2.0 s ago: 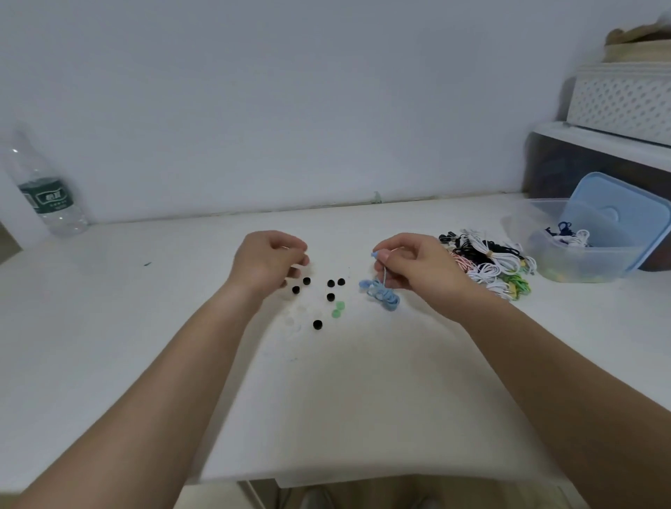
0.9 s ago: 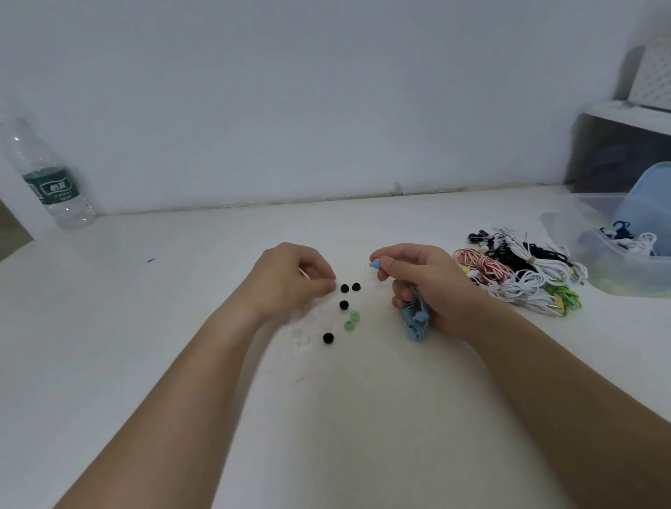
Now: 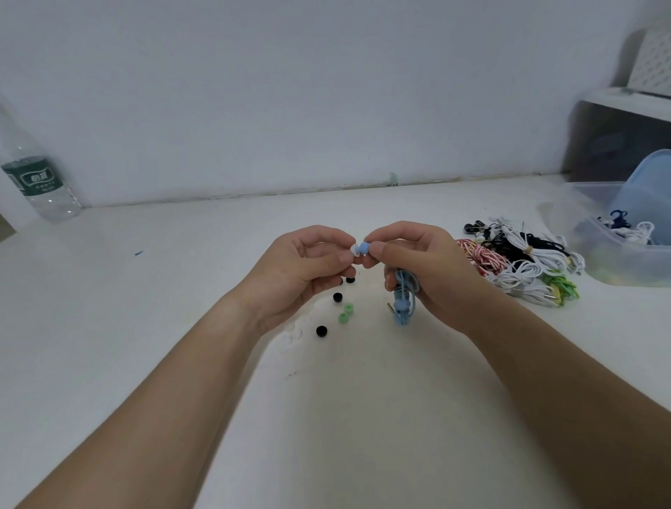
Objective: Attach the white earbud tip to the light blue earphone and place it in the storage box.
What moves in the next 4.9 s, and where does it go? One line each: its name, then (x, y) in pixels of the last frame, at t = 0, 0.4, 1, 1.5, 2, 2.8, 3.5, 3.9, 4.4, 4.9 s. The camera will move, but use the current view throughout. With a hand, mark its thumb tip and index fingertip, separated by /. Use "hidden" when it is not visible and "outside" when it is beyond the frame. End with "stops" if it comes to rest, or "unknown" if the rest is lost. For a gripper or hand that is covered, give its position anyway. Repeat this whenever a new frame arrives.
light blue earphone: (404, 297) (403, 298) (404, 301) (404, 302) (399, 306) (409, 284) (417, 315) (418, 309) (409, 311) (409, 316)
white earbud tip: (354, 250) (354, 253) (356, 262) (358, 263) (357, 259) (381, 225) hidden hidden hidden hidden
left hand: (352, 259)/(354, 246) (353, 261)/(356, 249) (354, 268)/(356, 257) (358, 268)/(357, 259) (358, 265)/(360, 258) (403, 304)/(383, 283) (372, 275)/(378, 269) (401, 298)/(391, 285) (376, 267)/(371, 260) (296, 290)/(300, 286)
right hand: (372, 251)/(365, 249) (372, 251)/(366, 249) (371, 258)/(363, 256) (370, 259)/(365, 255) (369, 261)/(361, 258) (391, 227)/(383, 226) (398, 282)/(392, 286) (391, 275)/(389, 273) (384, 261)/(370, 261) (376, 266)/(370, 262)

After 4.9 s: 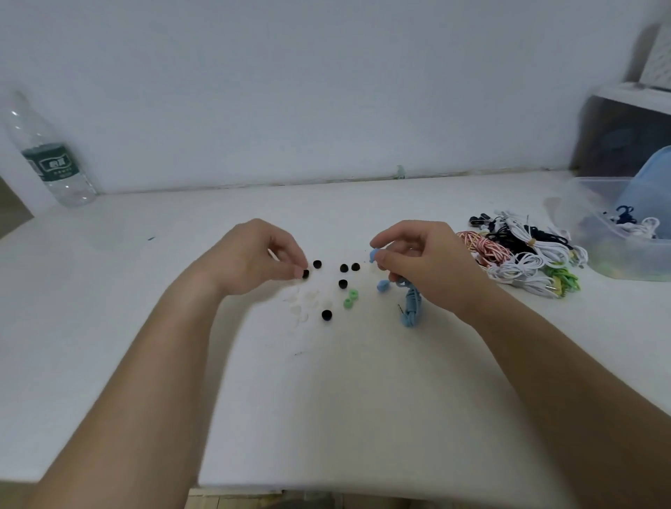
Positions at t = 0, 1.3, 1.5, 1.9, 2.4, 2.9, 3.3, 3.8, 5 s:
light blue earphone: (411, 302) (408, 298) (405, 295) (405, 294) (407, 293) (406, 293) (407, 294) (407, 294) (413, 269)
white earbud tip: hidden (339, 236) (351, 242) (360, 244) (364, 247) (365, 250) (366, 249) (366, 250) (404, 204)
left hand: (303, 275)/(306, 271) (336, 245)/(341, 228) (348, 253)/(350, 235) (361, 255)/(360, 238) (355, 257)/(360, 245) (359, 259)/(358, 247) (363, 256)/(363, 248) (366, 255)/(365, 248) (390, 265)/(388, 255)
right hand: (380, 253)/(375, 249) (380, 246)/(373, 242) (382, 243)/(373, 239) (382, 242)/(372, 238) (383, 242)/(372, 240) (379, 244)/(370, 242) (379, 245)/(373, 242) (379, 248)/(372, 247) (413, 214)/(412, 202)

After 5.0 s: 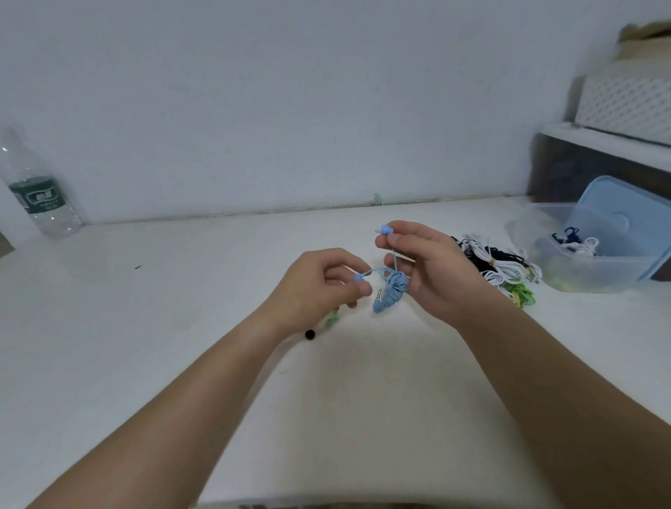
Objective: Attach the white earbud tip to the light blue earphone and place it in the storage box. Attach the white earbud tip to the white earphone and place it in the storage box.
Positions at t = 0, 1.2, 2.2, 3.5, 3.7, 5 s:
light blue earphone: (391, 289) (577, 226) (571, 237) stops
white earphone: (491, 260) hidden (504, 235) (407, 312) (419, 333) (398, 310)
left hand: (368, 285)/(367, 276) (601, 230)/(588, 216) (425, 238)/(433, 234) (376, 286)/(380, 275) (380, 289)/(380, 266) (256, 286)/(271, 283)
right hand: (388, 239)/(385, 229) (607, 211)/(599, 203) (503, 240)/(498, 246) (424, 304)/(421, 314) (416, 283)/(399, 281) (368, 264)/(363, 259)

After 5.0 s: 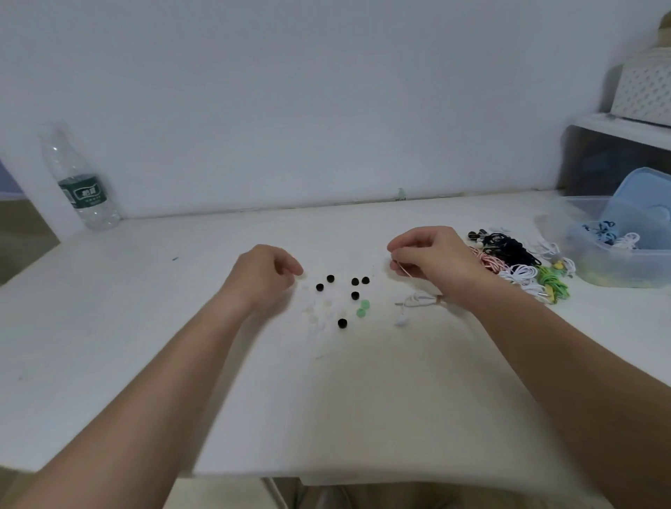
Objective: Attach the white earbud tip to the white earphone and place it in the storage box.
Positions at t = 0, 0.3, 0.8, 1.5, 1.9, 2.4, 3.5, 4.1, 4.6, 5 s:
white earphone: (428, 300) (416, 300) (413, 300) (411, 301) (417, 300) (416, 292) (421, 297) (423, 300) (424, 296) (422, 305)
white earbud tip: hidden hidden (310, 299) (312, 275) (376, 247) (379, 248) (382, 251) (387, 259) (395, 246) hidden
left hand: (287, 277)/(301, 275) (300, 288)/(308, 284) (315, 289)/(312, 292) (308, 268)/(306, 274) (369, 246)/(373, 239) (375, 255)/(377, 242) (376, 256)/(376, 246) (384, 261)/(382, 253) (398, 270)/(392, 272) (397, 306)/(395, 293)
right hand: (396, 257)/(390, 252) (386, 261)/(382, 257) (382, 268)/(380, 264) (381, 269)/(378, 263) (393, 254)/(392, 245) (397, 248)/(392, 237) (392, 252)/(393, 241) (399, 258)/(396, 246) (401, 247)/(402, 234) (410, 261)/(407, 253)

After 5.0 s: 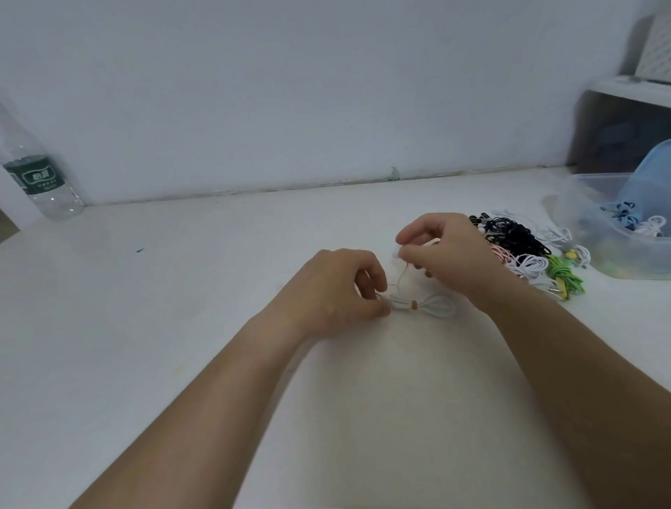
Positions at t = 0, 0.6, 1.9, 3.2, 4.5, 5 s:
white earbud tip: hidden hidden (336, 242) (358, 253) stops
left hand: (386, 306)/(384, 291) (363, 263)/(367, 253) (331, 247)/(332, 234) (353, 260)/(352, 243) (357, 261)/(357, 246) (356, 260)/(358, 245)
right hand: (402, 252)/(399, 243) (383, 260)/(364, 247) (367, 260)/(368, 253) (372, 251)/(370, 246) stops

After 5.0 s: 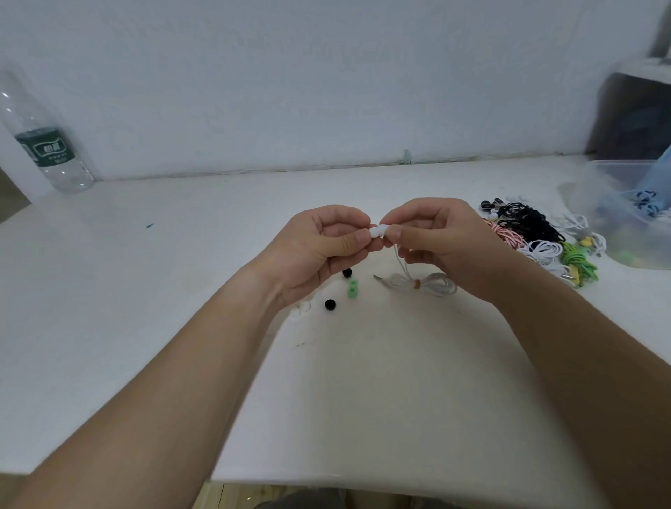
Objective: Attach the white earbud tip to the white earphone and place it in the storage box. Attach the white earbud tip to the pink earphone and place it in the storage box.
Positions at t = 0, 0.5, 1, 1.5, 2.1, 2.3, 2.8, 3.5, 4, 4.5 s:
white earphone: (417, 283) (417, 284) (417, 283) (408, 278) (486, 190) (585, 159) outside outside stops
pink earphone: (506, 235) (506, 235) (506, 235) (506, 235) (506, 235) (506, 235) (506, 235) (506, 235) (507, 234) (510, 182)
left hand: (369, 238)/(370, 224) (369, 237)/(371, 223) (373, 229)/(377, 220) (386, 229)/(397, 222) (442, 197)/(443, 187) (559, 170)/(535, 157) outside (491, 232)/(517, 233) (480, 244)/(501, 236) (454, 227)/(458, 218)
right hand: (384, 234)/(382, 230) (385, 234)/(383, 228) (387, 233)/(387, 229) (397, 301)/(388, 259) (464, 186)/(461, 182) (561, 154)/(556, 150) outside (575, 226)/(534, 224) (510, 242)/(520, 245) (542, 169)/(545, 185)

